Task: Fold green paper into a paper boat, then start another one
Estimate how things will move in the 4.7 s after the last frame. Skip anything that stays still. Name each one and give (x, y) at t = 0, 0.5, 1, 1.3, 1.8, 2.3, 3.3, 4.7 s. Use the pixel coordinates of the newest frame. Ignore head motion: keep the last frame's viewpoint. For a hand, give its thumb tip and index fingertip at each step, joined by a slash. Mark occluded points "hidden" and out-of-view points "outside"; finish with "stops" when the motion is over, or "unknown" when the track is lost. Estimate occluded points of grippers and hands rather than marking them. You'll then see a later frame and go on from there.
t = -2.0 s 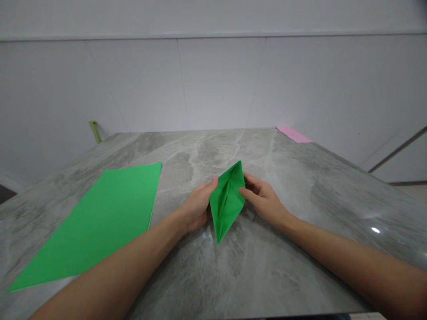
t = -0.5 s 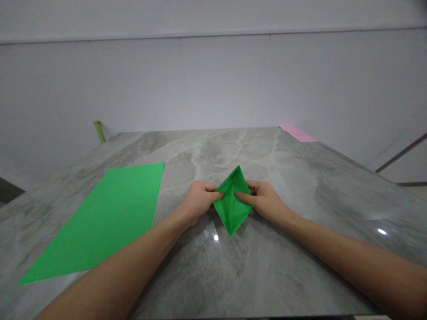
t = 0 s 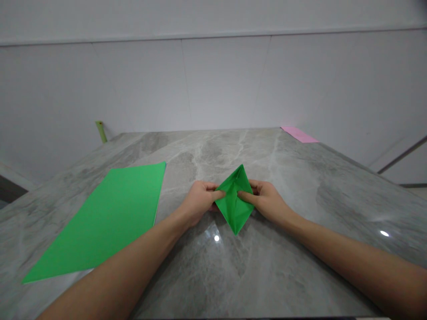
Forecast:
green paper boat: (236, 199) (236, 189) (245, 193) (245, 192) (246, 196) (244, 198) (256, 179) (287, 159)
left hand: (228, 194)/(230, 195) (214, 169)/(215, 168) (245, 220)/(243, 197) (230, 202)/(237, 197) (242, 229)/(240, 207) (235, 212)/(238, 200) (234, 204)/(232, 178) (178, 170)/(173, 165)
right hand: (236, 195)/(232, 190) (246, 180)/(241, 180) (252, 185)/(254, 168) (254, 185)/(258, 154) (243, 194)/(241, 195) (244, 197)/(239, 195) (261, 174)/(255, 175) (258, 196)/(244, 202)

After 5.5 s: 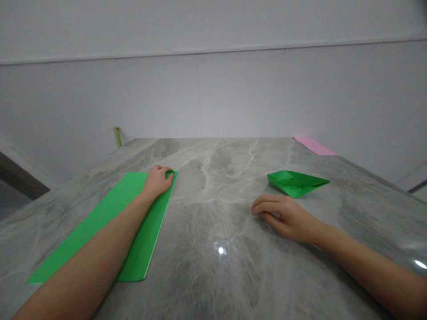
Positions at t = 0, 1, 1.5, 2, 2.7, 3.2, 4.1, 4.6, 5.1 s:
green paper sheet: (119, 209) (243, 216) (248, 203) (244, 202) (227, 195) (225, 199) (231, 219) (239, 224) (238, 231)
left hand: (172, 175)/(172, 172) (205, 180)/(202, 167) (194, 173)/(194, 175) (194, 171)/(193, 171) (186, 168)/(188, 169) (190, 178)/(190, 176) (212, 193)/(214, 192) (213, 194)/(213, 189) (204, 216)/(205, 190)
right hand: (264, 213)/(254, 219) (265, 192)/(267, 195) (272, 184)/(273, 190) (278, 178)/(279, 190) (277, 181)/(284, 200) (268, 181)/(266, 201) (253, 251)/(234, 233) (247, 237)/(234, 208) (250, 233)/(237, 211)

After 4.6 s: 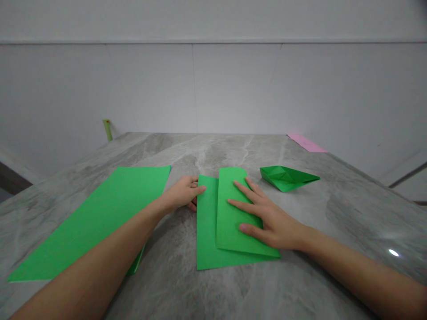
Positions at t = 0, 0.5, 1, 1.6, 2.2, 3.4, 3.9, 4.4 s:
green paper sheet: (231, 217) (231, 223) (237, 225) (237, 227) (236, 227) (234, 224) stops
left hand: (207, 188)/(207, 184) (198, 211)/(200, 185) (208, 211)/(202, 187) (203, 221)/(203, 185) (204, 223)/(204, 185) (204, 221)/(201, 185) (203, 214)/(200, 185) (205, 214)/(200, 182)
right hand: (239, 230)/(228, 202) (243, 226)/(230, 205) (240, 227)/(229, 207) (244, 219)/(229, 207) (240, 219)/(228, 205) (239, 216)/(230, 201) stops

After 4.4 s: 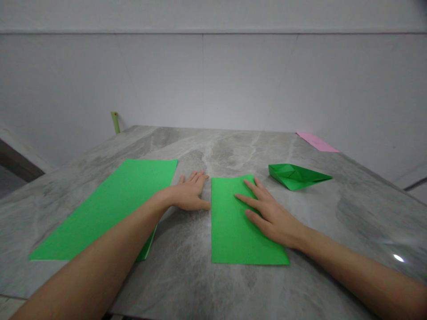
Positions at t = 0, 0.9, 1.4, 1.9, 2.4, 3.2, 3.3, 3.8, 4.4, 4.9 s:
left hand: (212, 208)/(207, 177) (216, 211)/(208, 178) (215, 212)/(207, 178) (215, 212)/(207, 179) (214, 213)/(217, 184) (241, 228)/(236, 190) (246, 233)/(238, 194) unknown

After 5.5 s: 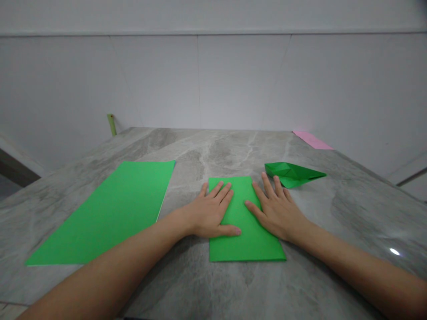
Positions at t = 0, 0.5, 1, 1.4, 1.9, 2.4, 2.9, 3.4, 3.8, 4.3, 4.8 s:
green paper sheet: (240, 216) (239, 215) (241, 216) (240, 216) (240, 216) (240, 216) (239, 217) (238, 216) (239, 201) (239, 187) (238, 189)
left hand: (243, 235)/(235, 194) (244, 235)/(235, 193) (244, 234)/(235, 194) (244, 235)/(234, 194) (243, 234)/(235, 193) (242, 234)/(233, 193) (240, 234)/(244, 203) unknown
right hand: (248, 201)/(254, 182) (247, 191)/(250, 177) (258, 197)/(266, 207) (267, 209)/(277, 218) (283, 237)/(287, 246) (296, 282)/(297, 297) (261, 195)/(260, 177) (264, 186)/(261, 173) (255, 189)/(255, 190) (261, 182)/(259, 181) (259, 182)/(256, 182)

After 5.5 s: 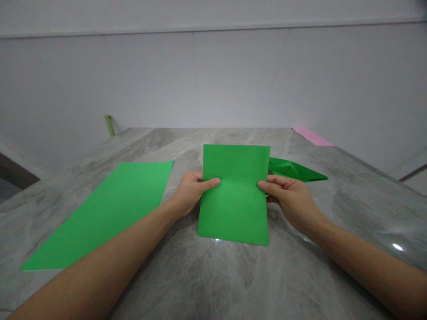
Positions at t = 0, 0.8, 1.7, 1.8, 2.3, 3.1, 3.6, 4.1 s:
green paper sheet: (235, 191) (238, 189) (237, 188) (237, 188) (237, 190) (240, 206) (243, 194) (238, 188)
left hand: (223, 182)/(221, 184) (225, 189)/(227, 187) (225, 188)/(226, 185) (225, 188)/(226, 184) (225, 190)/(228, 182) (222, 187)/(219, 188) (213, 167)/(229, 186) (217, 183)/(222, 176)
right hand: (257, 184)/(255, 184) (256, 188)/(252, 187) (254, 189)/(251, 189) (255, 189)/(251, 189) (255, 190)/(254, 191) (257, 193)/(254, 190) (264, 185)/(260, 184) (260, 184)/(261, 164)

